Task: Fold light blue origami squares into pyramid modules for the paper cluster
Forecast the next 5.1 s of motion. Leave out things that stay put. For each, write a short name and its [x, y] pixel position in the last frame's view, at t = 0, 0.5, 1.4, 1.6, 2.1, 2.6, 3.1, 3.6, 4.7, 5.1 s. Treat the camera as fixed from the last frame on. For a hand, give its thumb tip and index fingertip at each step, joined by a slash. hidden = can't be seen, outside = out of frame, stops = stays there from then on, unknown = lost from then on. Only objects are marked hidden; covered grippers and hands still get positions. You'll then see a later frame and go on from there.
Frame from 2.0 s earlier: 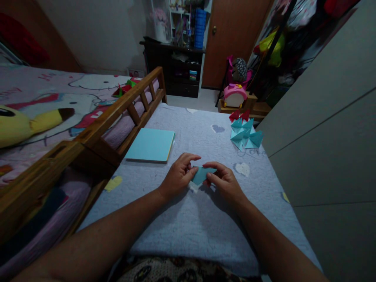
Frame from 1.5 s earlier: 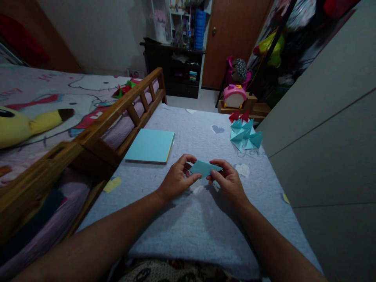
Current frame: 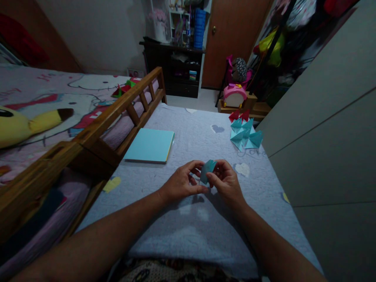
light blue folded origami paper: [207, 171] [206, 169] [204, 170] [203, 172] [204, 180] [205, 181] [204, 178] [204, 172] [204, 173] [205, 170]
left hand: [207, 190]/[207, 167] [206, 184]/[198, 167] [203, 179]/[207, 173] [203, 178]/[208, 174] [197, 179]/[203, 179] [197, 179]/[202, 179] [197, 179]/[202, 179] [200, 179]/[202, 179] [200, 178]/[202, 177] [205, 187]/[199, 160]
right hand: [206, 173]/[213, 168] [204, 177]/[211, 172] [206, 178]/[207, 176] [209, 178]/[207, 179] [212, 181]/[206, 177] [211, 182]/[204, 173] [211, 182]/[209, 174] [207, 179]/[204, 178] [207, 181]/[207, 180] [208, 178]/[207, 177]

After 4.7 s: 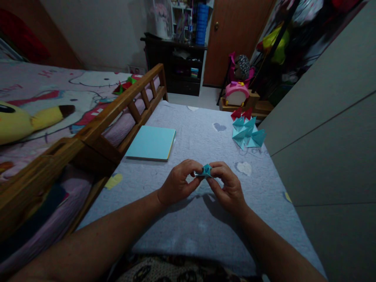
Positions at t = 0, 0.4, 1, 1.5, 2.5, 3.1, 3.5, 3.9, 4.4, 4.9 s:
light blue folded origami paper: [206, 172] [207, 169] [206, 172] [206, 174] [206, 174] [206, 172] [200, 179] [199, 183] [196, 180] [197, 178]
left hand: [202, 177]/[204, 176] [207, 185]/[201, 158] [206, 178]/[204, 163] [207, 180]/[203, 182] [206, 180]/[202, 182] [202, 166]/[201, 160] [200, 166]/[199, 163] [198, 173]/[200, 175] [190, 182]/[200, 175] [194, 171]/[196, 174]
right hand: [210, 179]/[209, 179] [210, 176]/[209, 175] [211, 174]/[209, 174] [206, 178]/[207, 180] [219, 167]/[219, 176] [214, 171]/[212, 164] [210, 177]/[203, 170] [207, 181]/[199, 180] [202, 181]/[198, 177] [205, 174]/[201, 173]

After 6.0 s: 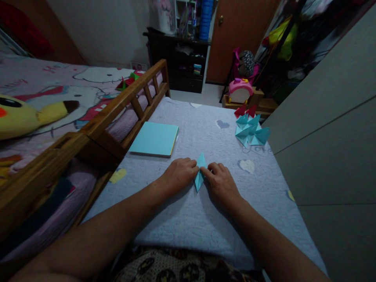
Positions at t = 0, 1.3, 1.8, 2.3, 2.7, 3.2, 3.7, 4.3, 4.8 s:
light blue folded origami paper: [200, 172] [201, 165] [200, 162] [198, 170] stops
left hand: [194, 173]/[193, 176] [205, 177]/[197, 170] [200, 166]/[202, 166] [197, 168]/[201, 161] [189, 170]/[196, 164] [189, 174]/[196, 168] [194, 168]/[195, 170] [194, 164]/[193, 165] [195, 166]/[196, 167]
right hand: [206, 176]/[201, 172] [208, 170]/[208, 173] [210, 174]/[204, 163] [205, 175]/[200, 174] [203, 176]/[198, 172] [202, 173]/[199, 172] [205, 167]/[202, 170] [208, 170]/[202, 167] [205, 178]/[198, 170]

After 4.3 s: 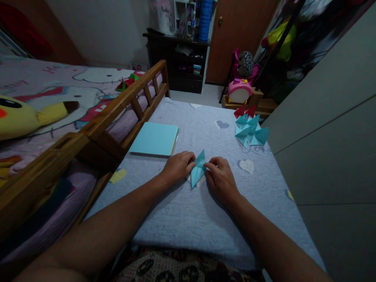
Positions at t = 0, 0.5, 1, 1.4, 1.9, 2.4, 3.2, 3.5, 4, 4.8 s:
light blue folded origami paper: [199, 168] [198, 170] [198, 170] [198, 169] [199, 168] [202, 169] [206, 165] [205, 166] [205, 167] [208, 169]
left hand: [194, 164]/[193, 165] [195, 166]/[196, 167] [194, 165]/[195, 168] [189, 164]/[190, 166] [191, 165]/[192, 163] [199, 164]/[197, 163] [203, 162]/[201, 163] [203, 162]/[201, 163] [206, 165]/[202, 163] [206, 168]/[204, 168]
right hand: [208, 170]/[202, 167] [205, 177]/[198, 170] [205, 178]/[199, 172] [209, 177]/[205, 177] [204, 173]/[206, 170] [210, 168]/[212, 161] [211, 170]/[206, 168] [210, 173]/[206, 168] [211, 176]/[207, 170] [205, 174]/[206, 170]

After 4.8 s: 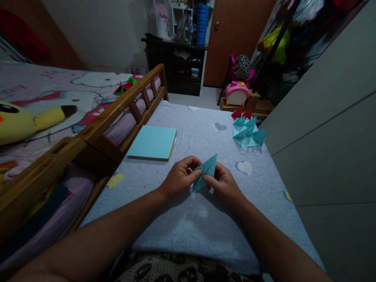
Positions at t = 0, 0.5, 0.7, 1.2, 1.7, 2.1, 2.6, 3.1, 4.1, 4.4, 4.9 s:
light blue folded origami paper: [206, 172] [209, 170] [207, 170] [207, 171] [205, 174] [206, 177] [207, 179] [206, 174] [208, 182] [207, 187] [208, 190]
left hand: [203, 171]/[202, 170] [202, 171]/[206, 165] [199, 168]/[201, 162] [199, 168]/[202, 167] [200, 175]/[204, 176] [199, 177]/[204, 178] [201, 181]/[204, 182] [202, 177]/[205, 168] [210, 185]/[208, 186] [211, 186]/[209, 191] [211, 191]/[204, 197]
right hand: [203, 177]/[203, 173] [206, 173]/[206, 172] [207, 175]/[207, 176] [210, 178]/[210, 176] [211, 178]/[205, 175] [212, 177]/[212, 164] [213, 177]/[210, 172] [210, 177]/[206, 178] [206, 175]/[206, 177] [206, 175]/[208, 180] [217, 163]/[219, 171]

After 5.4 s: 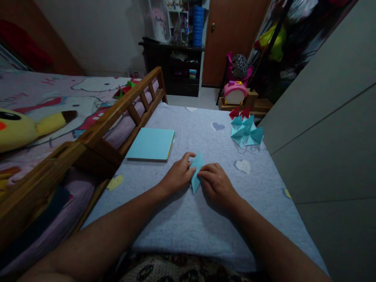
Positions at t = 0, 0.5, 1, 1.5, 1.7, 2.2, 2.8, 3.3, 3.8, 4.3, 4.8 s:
left hand: [195, 168]/[197, 158] [191, 174]/[192, 178] [188, 178]/[190, 178] [189, 176]/[193, 175] [188, 178]/[194, 175] [191, 172]/[190, 173] [192, 166]/[190, 167] [192, 166]/[189, 166] [193, 169]/[192, 170] [194, 169]/[199, 166] [194, 169]/[200, 160]
right hand: [202, 178]/[195, 179] [199, 182]/[193, 181] [205, 180]/[202, 183] [203, 177]/[197, 170] [200, 176]/[194, 173] [201, 171]/[199, 172] [203, 169]/[202, 171] [202, 177]/[193, 173] stops

